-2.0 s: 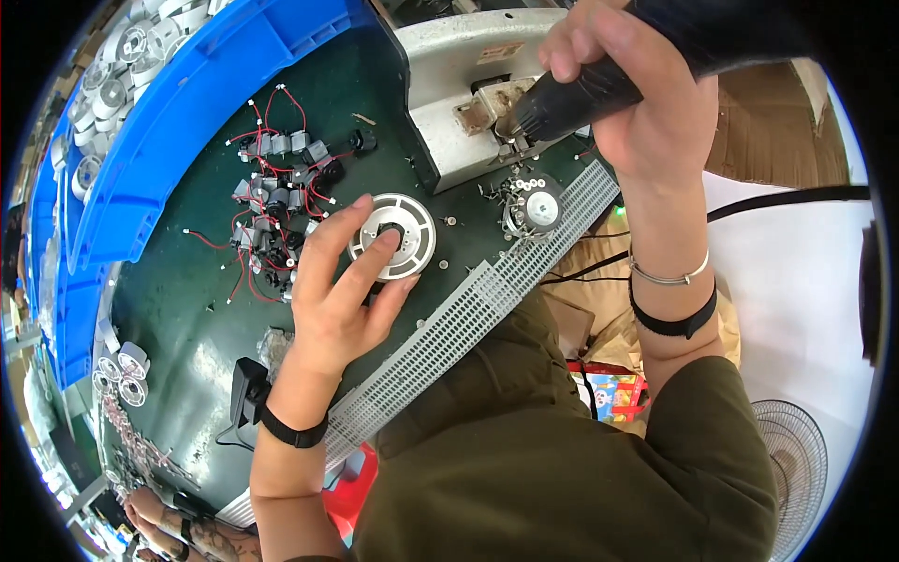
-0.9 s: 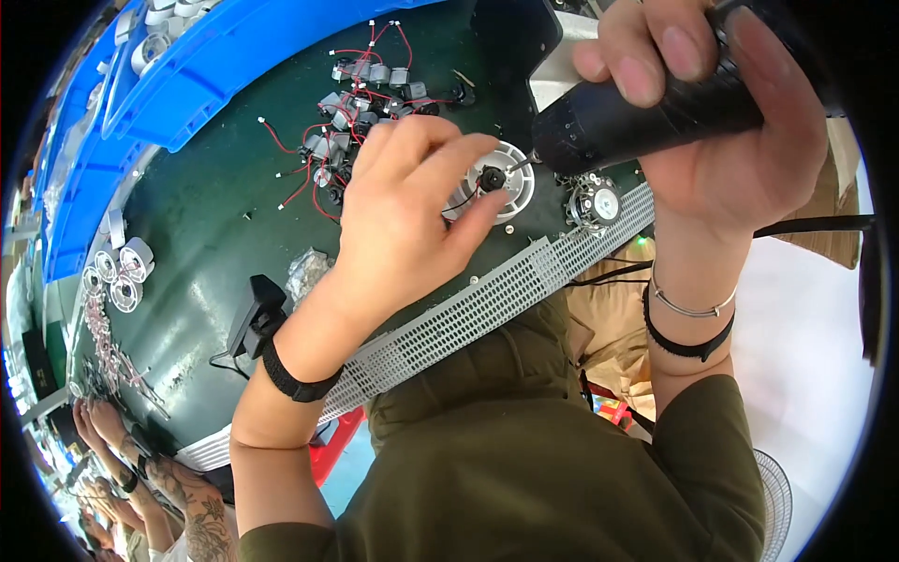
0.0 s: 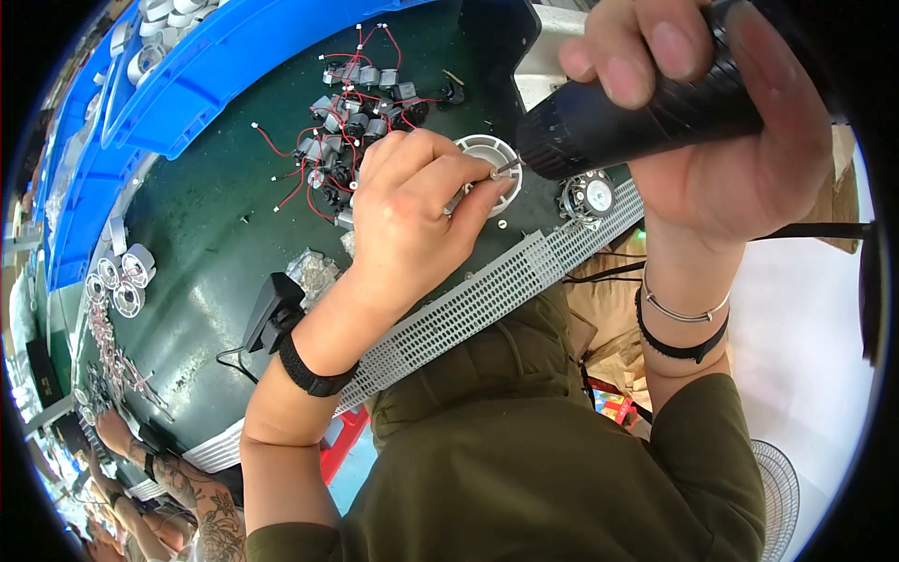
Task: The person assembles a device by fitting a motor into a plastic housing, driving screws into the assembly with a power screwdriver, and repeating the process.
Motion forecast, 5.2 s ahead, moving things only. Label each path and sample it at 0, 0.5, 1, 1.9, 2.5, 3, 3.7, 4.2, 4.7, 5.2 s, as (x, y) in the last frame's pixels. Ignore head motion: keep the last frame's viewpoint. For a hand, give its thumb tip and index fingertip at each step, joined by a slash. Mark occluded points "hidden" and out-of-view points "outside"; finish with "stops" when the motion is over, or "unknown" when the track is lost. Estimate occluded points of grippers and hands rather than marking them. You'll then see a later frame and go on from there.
black power screwdriver: (667, 101) (671, 104) (651, 96) (649, 91) (645, 88) (624, 95) (655, 54) outside outside hidden
white round housing with motor: (485, 173) (487, 171) (481, 174) (490, 176) (482, 172) (479, 184) (486, 193) (154, 203) (139, 224) (139, 224)
small motor with red wire: hidden hidden hidden hidden hidden hidden hidden hidden (304, 150) (346, 101)
left hand: (495, 186)/(483, 177) (505, 192)/(485, 164) (474, 214)/(481, 172) (484, 181)/(491, 156) (471, 187)/(463, 145) (450, 183)/(444, 151) (494, 233)/(487, 189) (163, 193)/(137, 184) (300, 137)/(293, 143) (261, 69)/(265, 53)
right hand: (682, 15)/outside (661, 12)/outside (614, 14)/outside (662, 14)/outside (633, 69)/(585, 51) (567, 59)/(557, 22) (533, 115)/(548, 10) outside outside (338, 127)/(329, 81)

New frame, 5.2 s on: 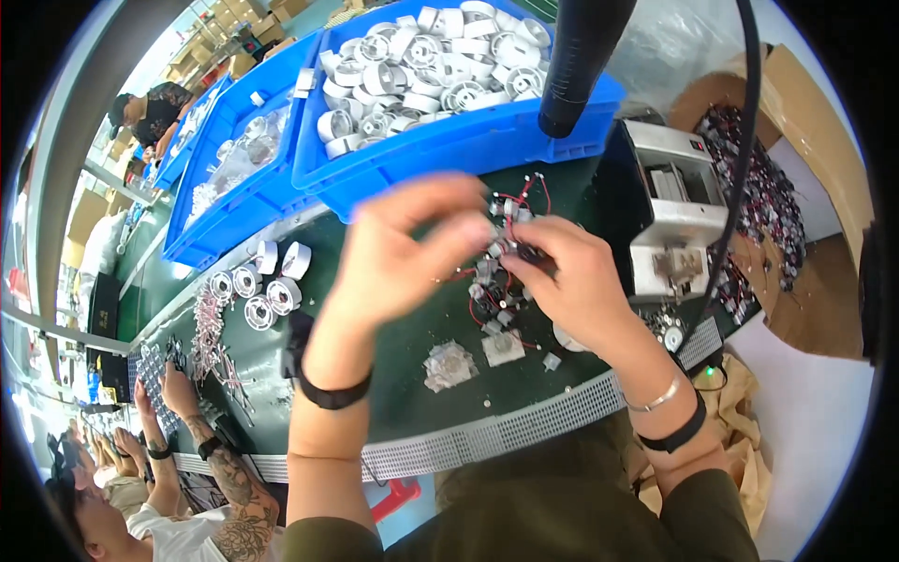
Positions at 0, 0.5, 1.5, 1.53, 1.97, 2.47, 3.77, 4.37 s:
black power screwdriver: (583, 49) (583, 49) (583, 49) (583, 49) (583, 49) (691, 205) (755, 256) (723, 257)
small motor with red wire: (517, 246) (557, 278) (601, 310) (599, 310) (590, 319) (581, 314) (577, 317) (591, 313)
left hand: (476, 212)/(475, 197) (374, 144)/(378, 115) (592, 347)/(592, 283) (591, 346)/(589, 282) (571, 353)/(566, 291) (577, 346)/(593, 314) (566, 350)/(584, 313) (581, 343)/(590, 315)
right hand: (509, 264)/(510, 229) (549, 299)/(545, 267) (606, 328)/(603, 299) (605, 327)/(602, 300) (639, 166)/(655, 99) (795, 97)/(719, 12) (775, 211)/(768, 178) (776, 196)/(751, 159)

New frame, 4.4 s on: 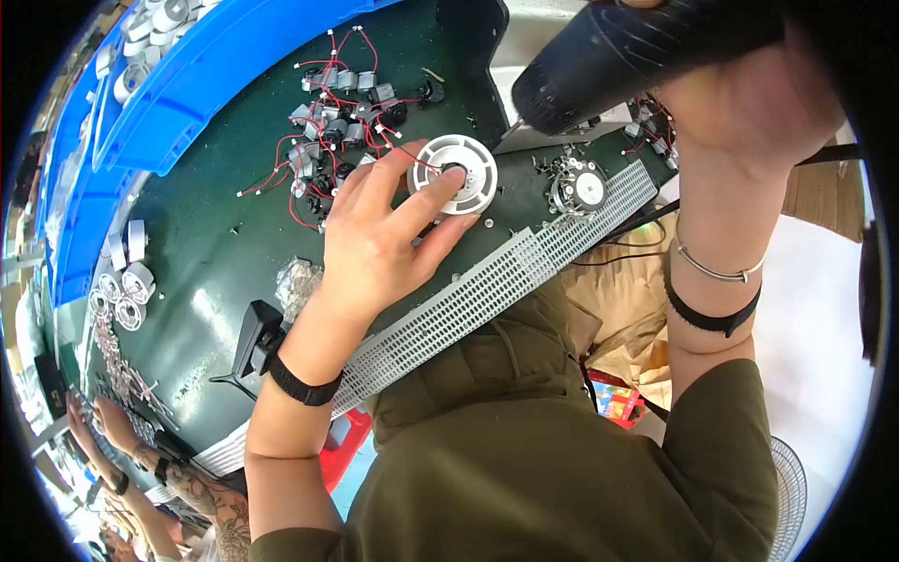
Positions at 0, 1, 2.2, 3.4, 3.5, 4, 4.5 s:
black power screwdriver: (639, 45) (687, 66) (677, 66) (604, 58) (599, 63) (609, 65) (610, 66)
white round plastic housing: (454, 176) (455, 172) (454, 172) (429, 182) (425, 183) stops
small motor with red wire: (454, 174) (436, 184) (435, 181) (454, 175) stops

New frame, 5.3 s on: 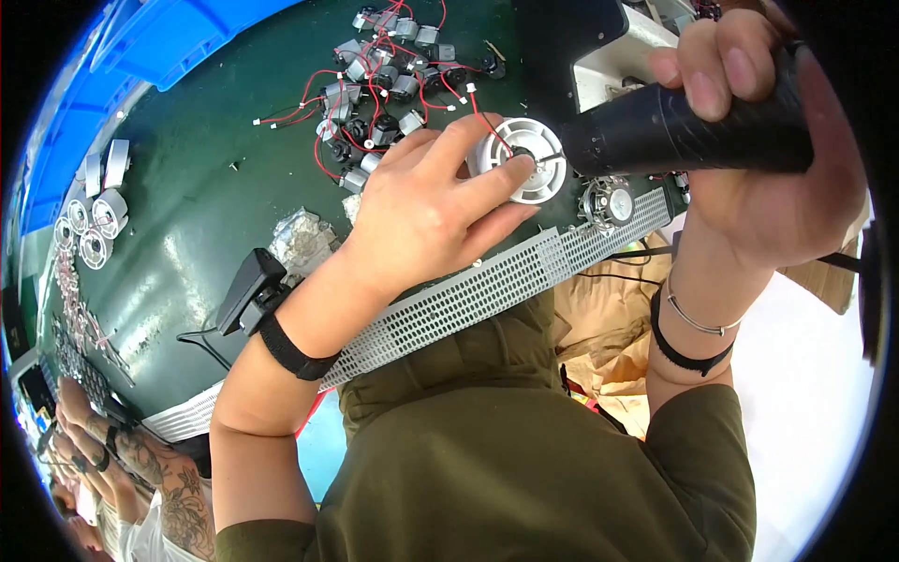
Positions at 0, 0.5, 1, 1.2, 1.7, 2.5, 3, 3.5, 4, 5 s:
black power screwdriver: (702, 126) (759, 54) outside outside hidden hidden hidden hidden hidden hidden
white round plastic housing: (523, 160) (454, 124) (129, 182) stops
small motor with red wire: (521, 160) (449, 123) hidden hidden hidden hidden hidden hidden hidden hidden
small motor with red wire: hidden hidden hidden (350, 26) (444, 29) (444, 94) (213, 166) (253, 160) (314, 213) (609, 174)
left hand: (513, 208)/(516, 167) (435, 161)/(404, 95) (253, 46)/(239, 23) (358, 38)/(355, 15) (420, 11)/outside unknown

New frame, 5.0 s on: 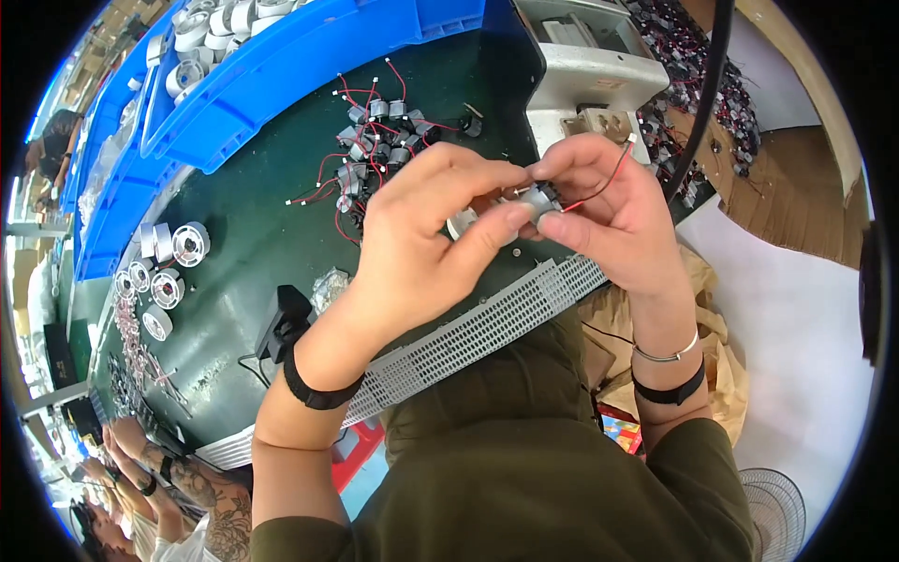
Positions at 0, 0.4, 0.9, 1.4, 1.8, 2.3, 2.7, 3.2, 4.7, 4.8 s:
black power screwdriver: outside outside outside outside outside outside (736, 132) (700, 111) (726, 143) (697, 130)
white round plastic housing: (471, 218) (471, 218) (486, 206) (493, 208) (492, 203) (495, 203) (486, 208) (480, 210) (495, 205) (497, 203)
small motor with red wire: (538, 201) (515, 183) (493, 201) (495, 206) (486, 200) (495, 203) (481, 205) (477, 209) (496, 203) (497, 201)
left hand: (503, 209)/(504, 172) (430, 192)/(418, 131) (506, 242)/(481, 177) (508, 236)/(478, 183) (507, 243)/(486, 187) (493, 238)/(493, 201) (471, 242)/(475, 201) (473, 253)/(477, 205) (491, 243)/(490, 206) (495, 241)/(493, 207)
right hand: (545, 220)/(539, 165) (527, 204)/(516, 170) (498, 217)/(511, 190) (512, 215)/(520, 197) outside unknown

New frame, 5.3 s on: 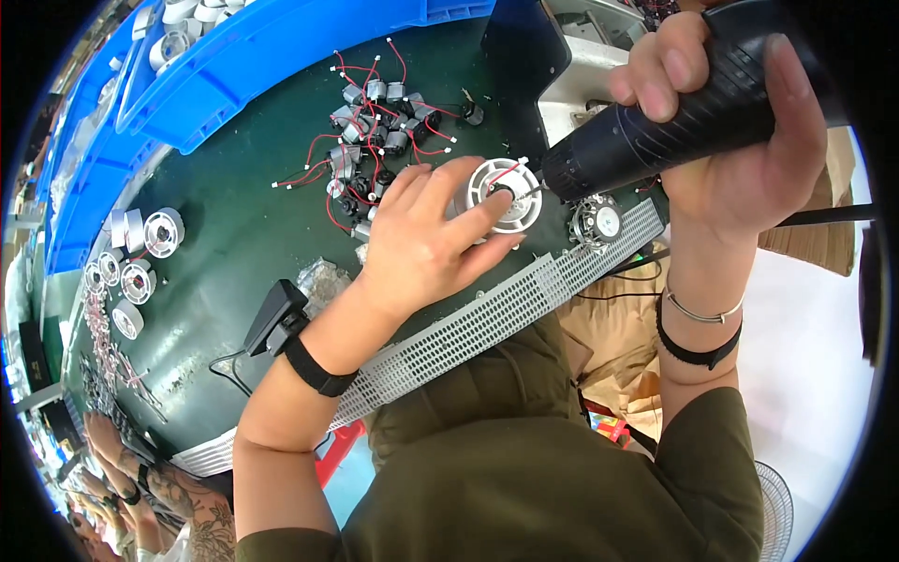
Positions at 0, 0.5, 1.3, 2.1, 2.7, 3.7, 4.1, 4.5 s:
black power screwdriver: (681, 119) (675, 119) (691, 17) outside stops
white round plastic housing: (504, 195) (505, 198) (262, 151) (188, 221) stops
small motor with red wire: hidden hidden hidden (366, 183) (489, 221) (529, 186) (506, 193) (503, 201)
left hand: (505, 237)/(501, 202) (502, 240)/(503, 199) (293, 177)/(262, 127) (341, 166)/(347, 174) (225, 11)/outside (505, 238)/(496, 151) (510, 240)/(491, 146) (503, 247)/(518, 203)

